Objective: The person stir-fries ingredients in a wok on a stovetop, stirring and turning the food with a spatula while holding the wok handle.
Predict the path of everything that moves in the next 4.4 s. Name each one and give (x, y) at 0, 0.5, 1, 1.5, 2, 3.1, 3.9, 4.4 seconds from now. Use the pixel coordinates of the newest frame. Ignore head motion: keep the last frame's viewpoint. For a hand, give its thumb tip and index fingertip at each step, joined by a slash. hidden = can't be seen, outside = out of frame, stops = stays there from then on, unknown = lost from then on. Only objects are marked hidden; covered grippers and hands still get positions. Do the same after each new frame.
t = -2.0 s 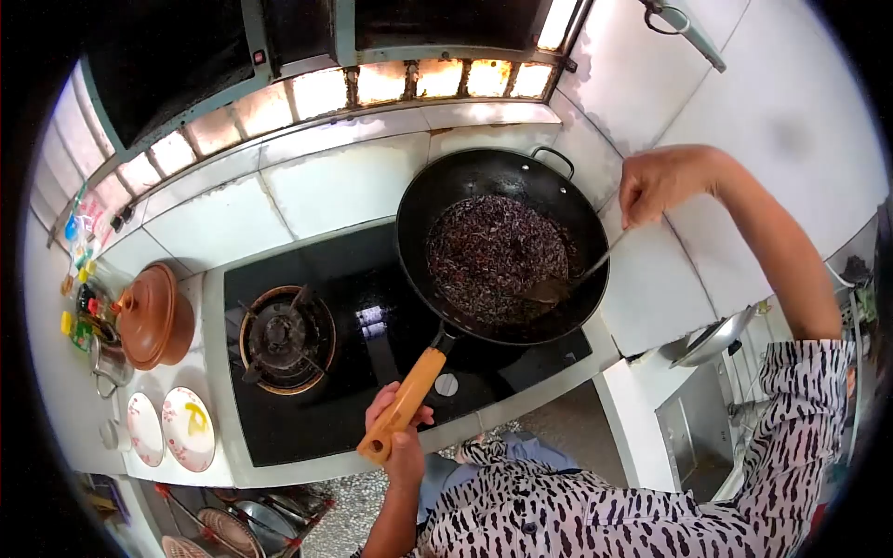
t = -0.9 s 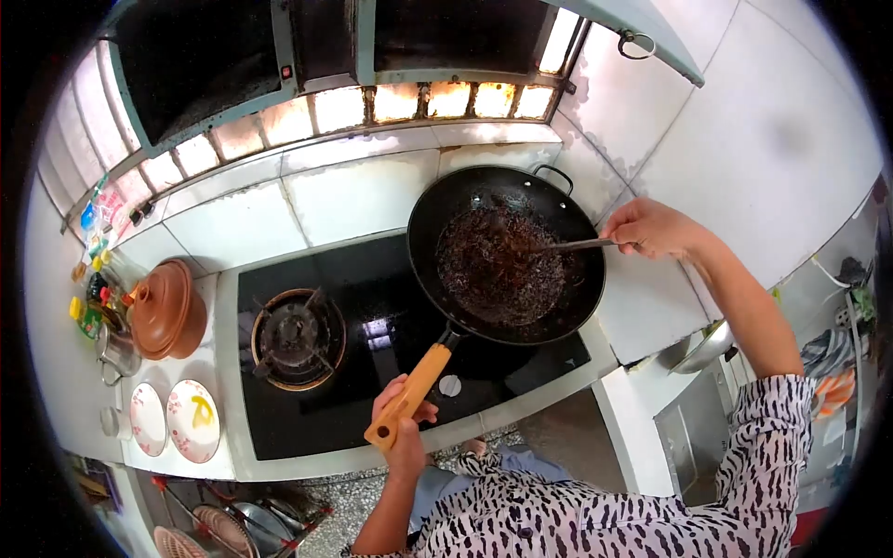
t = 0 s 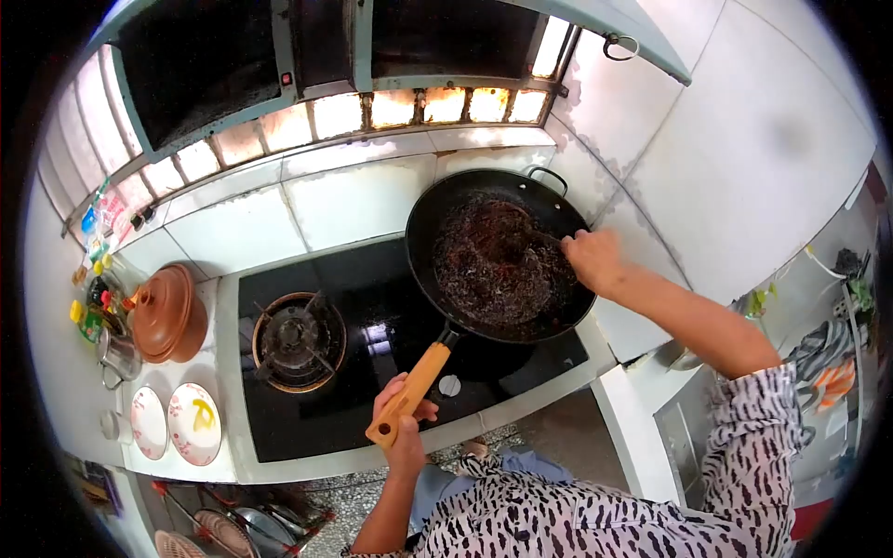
metal spatula: (541, 248) (575, 297) (534, 234) (578, 270) (559, 297) (562, 288) (532, 296) (596, 269)
right hand: (580, 257)/(576, 255) (617, 250)/(608, 250) (593, 237)/(588, 240) (628, 220)/(626, 220) (608, 261)/(602, 262) (617, 328)/(603, 333) (586, 325)/(570, 330) (628, 235)/(630, 233)

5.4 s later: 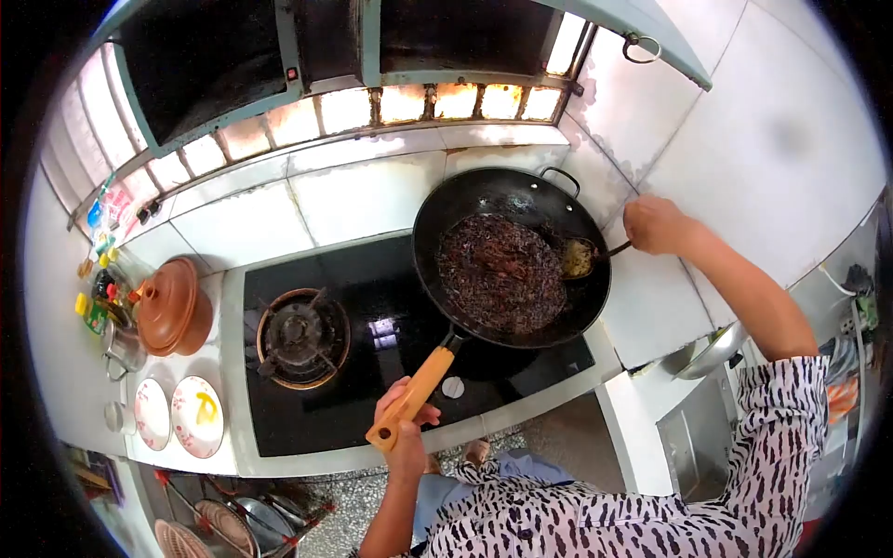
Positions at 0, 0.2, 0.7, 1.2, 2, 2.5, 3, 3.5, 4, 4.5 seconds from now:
metal spatula: (600, 255) (568, 245) (599, 258) (548, 257) (574, 282) (554, 247) (566, 265) (526, 285) (548, 282) (485, 223)
right hand: (637, 232)/(636, 231) (608, 240)/(606, 238) (642, 225)/(640, 222) (576, 269)/(574, 266) (602, 273)/(596, 269) (606, 246)/(596, 253) (624, 238)/(618, 241) (570, 284)/(567, 279) (612, 259)/(611, 266) (503, 234)/(512, 237)

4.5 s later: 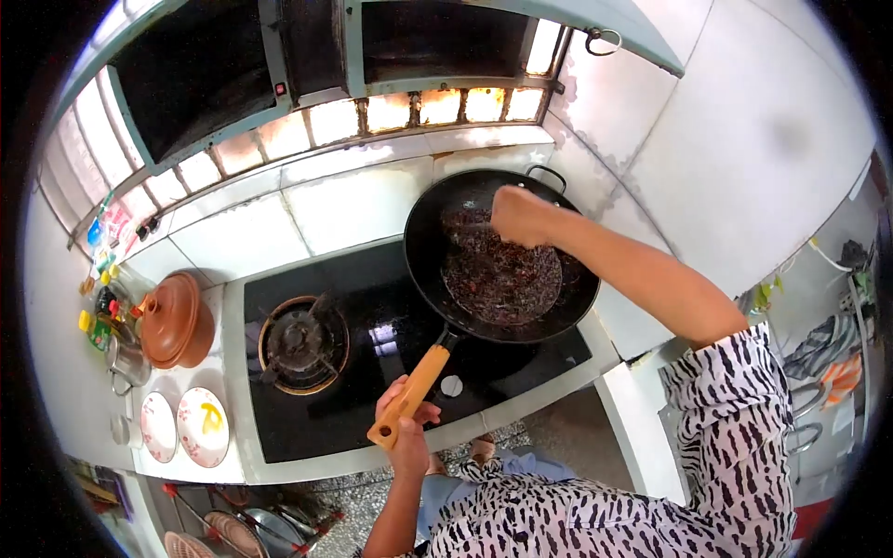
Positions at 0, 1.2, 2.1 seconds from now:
black wok with wooden handle: (502, 258) (510, 263) (535, 267)
metal spatula: (474, 223) (544, 281) (534, 332)
left hand: (403, 419)/(398, 384) (408, 419)/(403, 386) (462, 518)/(463, 514)
right hand: (491, 232)/(501, 235) (580, 320)/(570, 322) (579, 452)/(567, 456)

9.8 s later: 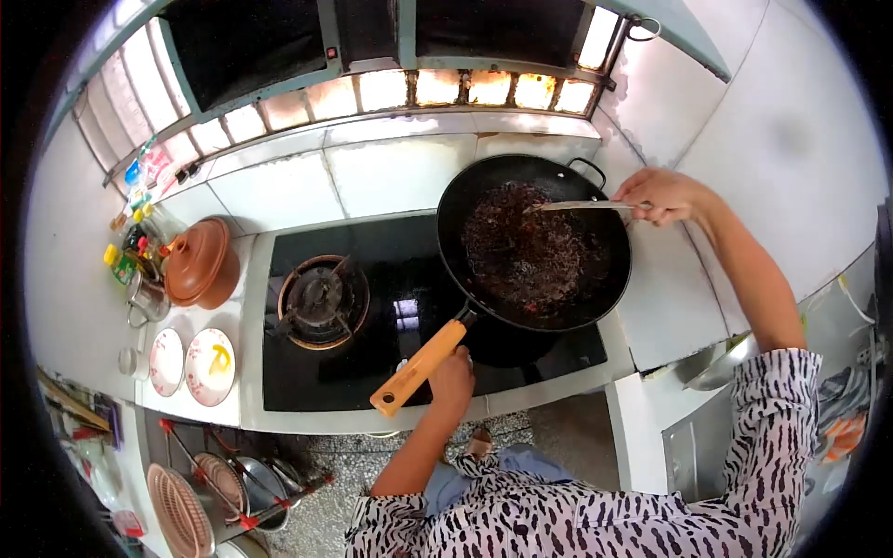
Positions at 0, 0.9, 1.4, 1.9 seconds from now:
metal spatula: (572, 205) (539, 220) (508, 239) (575, 287)
left hand: (466, 368)/(462, 351) (469, 364)/(467, 360) (473, 366)/(470, 364) (471, 379)/(475, 366)
right hand: (627, 206)/(619, 208) (593, 221)/(585, 224) (549, 235)/(546, 238) (600, 308)/(588, 295)

